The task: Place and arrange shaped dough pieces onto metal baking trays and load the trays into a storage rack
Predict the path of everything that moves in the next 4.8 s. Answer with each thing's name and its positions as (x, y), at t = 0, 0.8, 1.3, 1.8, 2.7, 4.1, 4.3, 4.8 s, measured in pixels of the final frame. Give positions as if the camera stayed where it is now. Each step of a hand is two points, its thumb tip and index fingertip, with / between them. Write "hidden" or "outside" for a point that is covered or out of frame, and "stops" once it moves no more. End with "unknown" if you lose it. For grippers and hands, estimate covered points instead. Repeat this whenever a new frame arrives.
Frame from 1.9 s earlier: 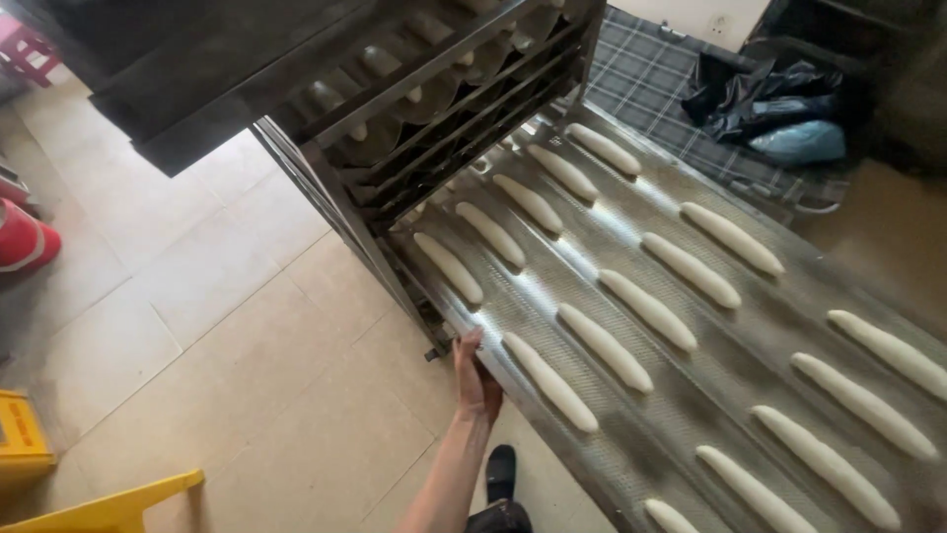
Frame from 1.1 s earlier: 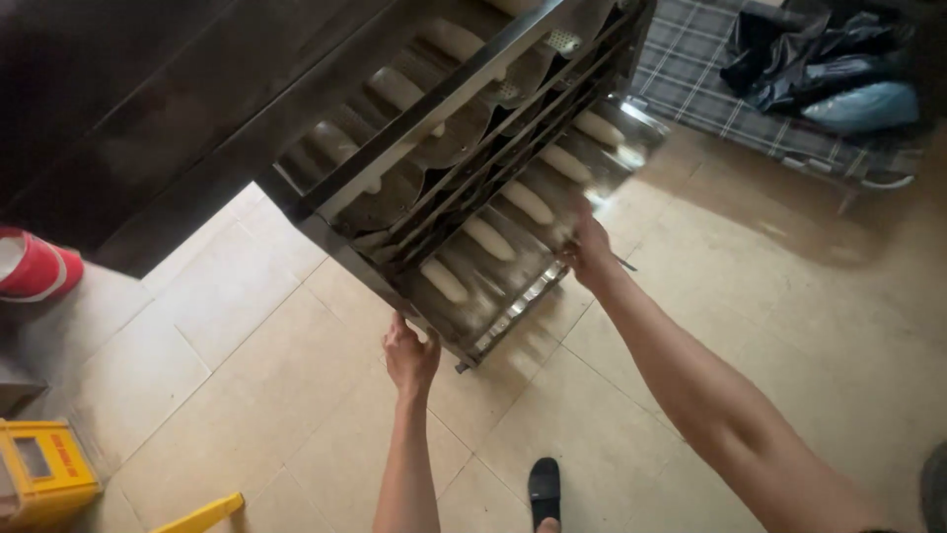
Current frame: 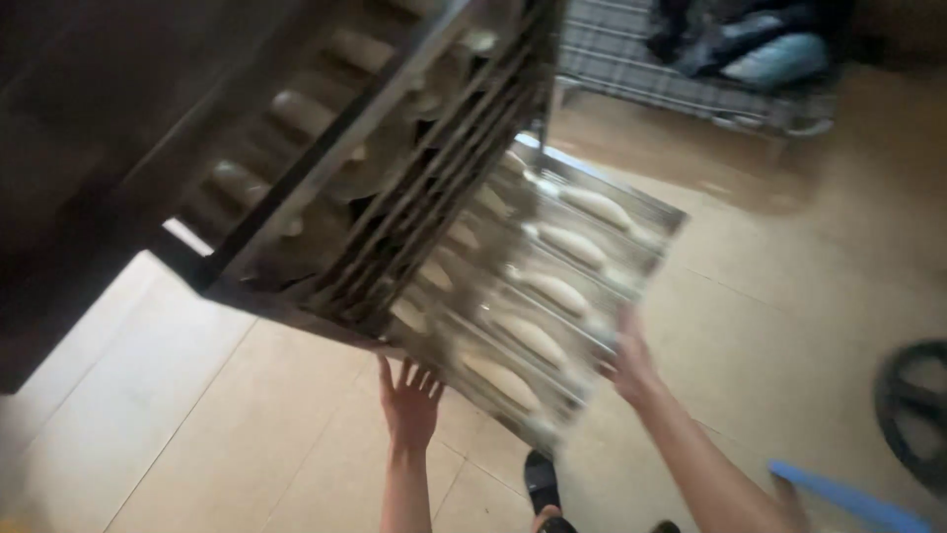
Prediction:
perforated metal baguette tray: (511, 281) outside outside outside stops
shaped dough piece: (511, 163) outside outside outside stops
shaped dough piece: (493, 200) outside outside outside stops
shaped dough piece: (462, 234) outside outside outside stops
shaped dough piece: (434, 274) outside outside outside stops
shaped dough piece: (408, 314) outside outside outside stops
shaped dough piece: (596, 207) outside outside outside stops
shaped dough piece: (570, 244) outside outside outside stops
shaped dough piece: (553, 290) outside outside outside stops
shaped dough piece: (528, 336) outside outside outside stops
shaped dough piece: (500, 381) outside outside hidden hidden hidden hidden outside
left hand: (381, 360)/(413, 354) outside outside outside outside outside outside outside
right hand: (607, 335)/(624, 300) outside outside outside outside outside outside outside

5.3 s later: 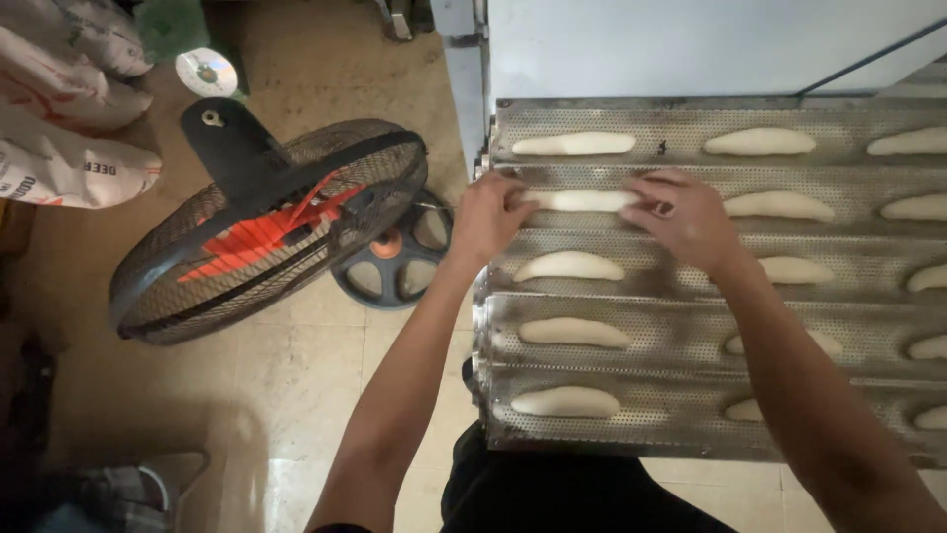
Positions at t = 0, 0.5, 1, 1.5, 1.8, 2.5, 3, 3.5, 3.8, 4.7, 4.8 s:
shaped dough piece: (574, 333) (574, 333) (574, 333) (574, 333) (542, 339) (576, 327) (578, 338) stops
shaped dough piece: (565, 401) (565, 401) (565, 401) (565, 401) (565, 401) (565, 401) (565, 401) (538, 416) (574, 420) (582, 419) (581, 422)
left hand: (536, 202)/(525, 188) (565, 250)/(564, 261) (557, 259)/(554, 244) (531, 271)/(531, 252) (530, 298)/(522, 285) (557, 333)/(556, 309) (525, 330)/(526, 317) (538, 392)/(539, 386) (581, 432)/(570, 401) (532, 408)/(516, 384) (533, 411)/(515, 385)
right hand: (621, 217)/(617, 197) (559, 285)/(557, 257) (604, 279)/(598, 249) (627, 277)/(617, 253) (548, 348)/(544, 331) (597, 349)/(588, 315) (626, 353)/(621, 330) (535, 430)/(541, 412) (583, 433)/(584, 403) (639, 421)/(638, 398) (639, 423)/(638, 398)

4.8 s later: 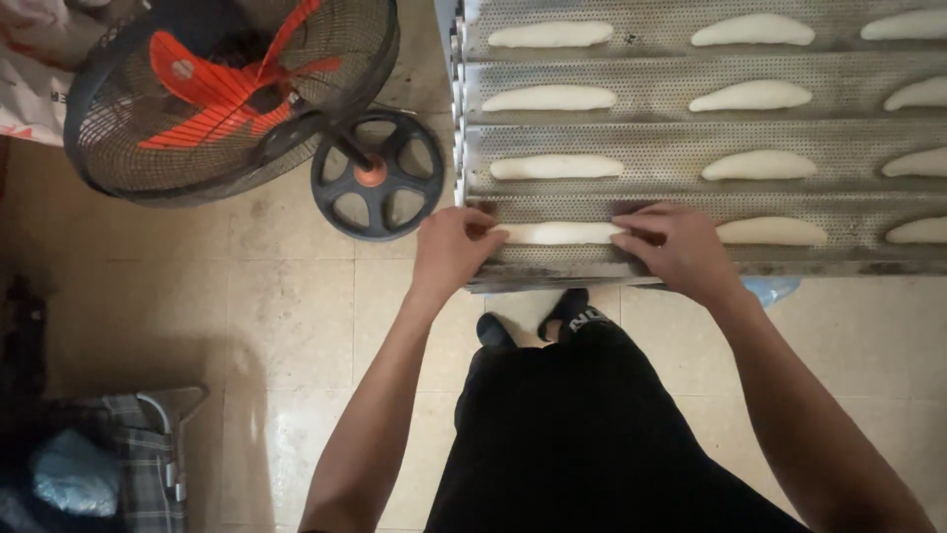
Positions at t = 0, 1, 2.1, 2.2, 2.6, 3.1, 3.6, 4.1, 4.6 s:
shaped dough piece: (753, 31) (753, 31) (753, 31) (753, 31) (752, 27) (773, 12) (755, 29) stops
shaped dough piece: (750, 96) (750, 96) (750, 96) (750, 96) (750, 96) (750, 96) (750, 96) (765, 96) (781, 78)
left hand: (510, 237)/(493, 221) outside outside outside outside/(739, 27) outside (722, 27)/(680, 27) (769, 56)/(741, 100) (796, 53)/(767, 54)
right hand: (615, 239)/(614, 218) outside outside outside (752, 39)/(746, 19) (810, 19)/outside (809, 33)/(807, 16) (765, 103)/(760, 78) (807, 92)/(794, 71)

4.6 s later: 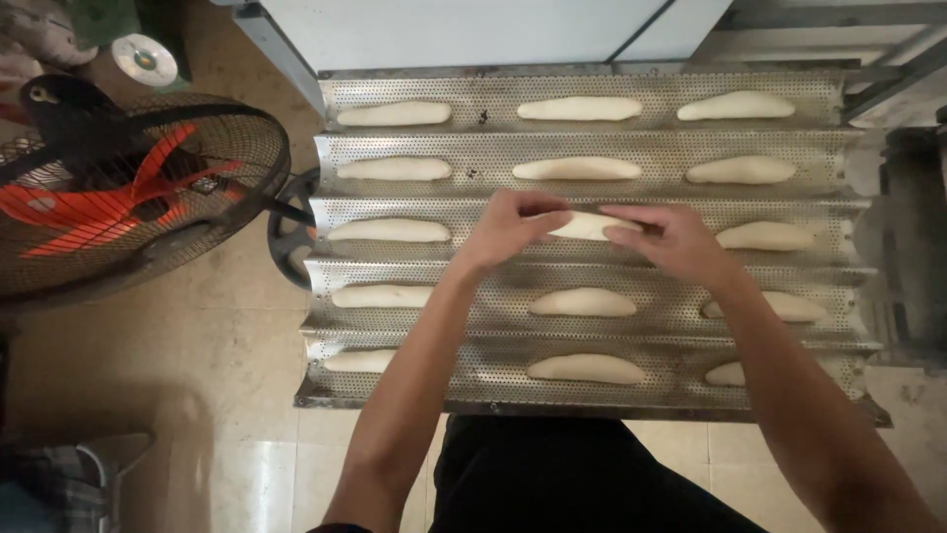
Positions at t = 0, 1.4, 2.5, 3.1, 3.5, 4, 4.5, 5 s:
shaped dough piece: (589, 225) (571, 235) stops
shaped dough piece: (584, 369) (584, 369) (551, 364) (583, 368) (568, 372) stops
shaped dough piece: (735, 107) (735, 107) (735, 107) (735, 107) (735, 107) (735, 107) (704, 111) (744, 101)
left hand: (575, 218)/(568, 206) (585, 297)/(579, 279) (544, 345)/(541, 339) (589, 378)/(583, 353) (532, 372)/(518, 351) (538, 321)/(525, 312) (701, 104)/(684, 103) (777, 93)/(742, 86)
right hand: (609, 242)/(606, 216) (609, 311)/(603, 277) (558, 381)/(549, 368) (610, 387)/(607, 352) (610, 385)/(608, 359) (696, 293)/(691, 277) (724, 117)/(714, 102) (764, 116)/(759, 93)

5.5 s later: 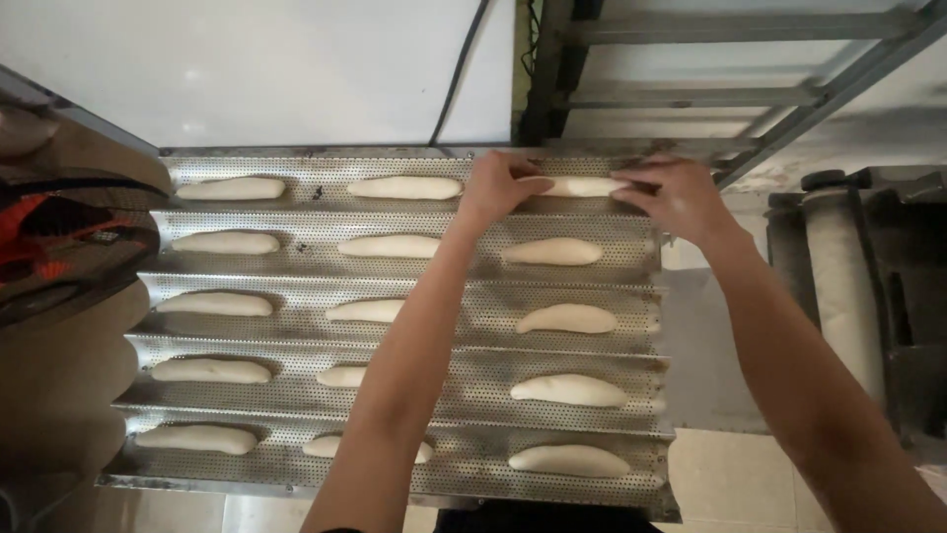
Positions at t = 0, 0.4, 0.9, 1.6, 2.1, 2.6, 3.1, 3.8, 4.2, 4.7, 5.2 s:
shaped dough piece: (582, 187) (560, 183) stops
shaped dough piece: (552, 252) (552, 252) (575, 248) (578, 248) (573, 249) stops
shaped dough piece: (567, 318) (567, 318) (567, 318) (567, 318) (567, 318) (581, 313) (587, 311) (575, 313) (574, 316) stops
shaped dough piece: (568, 389) (568, 389) (568, 389) (568, 389) (568, 389) (568, 389) (568, 389) (568, 389) (568, 389) (569, 391) (588, 389)
left hand: (553, 186)/(540, 174) (528, 194)/(511, 171) (573, 244)/(561, 242) (537, 243)/(532, 233) (523, 248)/(507, 238) (562, 296)/(558, 311) (572, 308)/(564, 293) (521, 311)/(518, 295) (517, 320)/(516, 303) (553, 369)/(558, 383) (573, 402)/(571, 376)
right hand: (616, 190)/(614, 170) (583, 217)/(578, 197) (568, 268)/(567, 235) (625, 255)/(626, 240) (614, 265)/(614, 247) (567, 326)/(563, 302) (612, 326)/(608, 297) (635, 319)/(632, 302) (629, 335)/(630, 315) (552, 414)/(548, 381) (602, 409)/(596, 370)

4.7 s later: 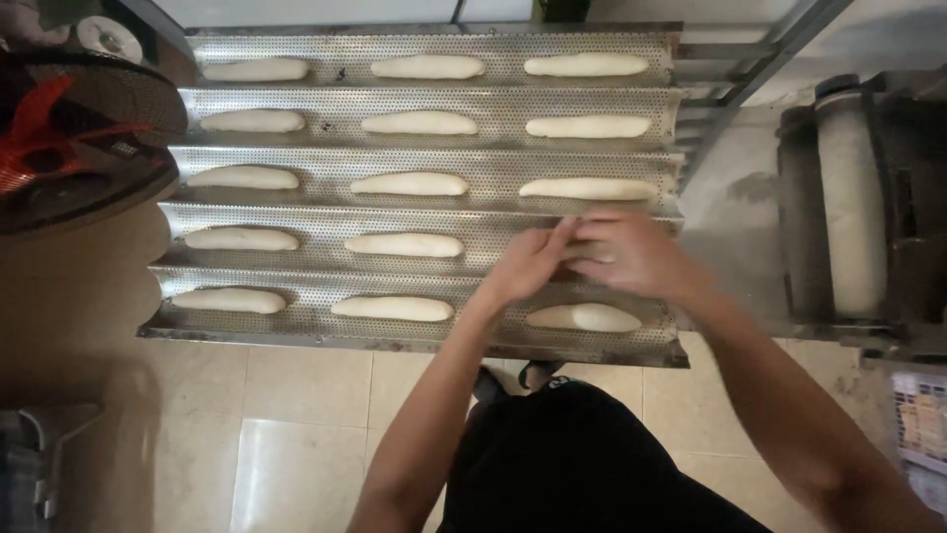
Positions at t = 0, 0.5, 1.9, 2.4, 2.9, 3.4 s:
shaped dough piece: (587, 252) (608, 241) (592, 256) (592, 256) (592, 256) hidden
left hand: (575, 220)/(577, 247) (595, 238)/(592, 225) (603, 331)/(594, 307) (551, 315)/(542, 301) (532, 300)/(517, 289) (346, 352)/(340, 339)
right hand: (572, 265)/(569, 238) (620, 257)/(615, 225) (602, 333)/(602, 305) (639, 322)/(637, 298) (618, 306)/(614, 287) outside

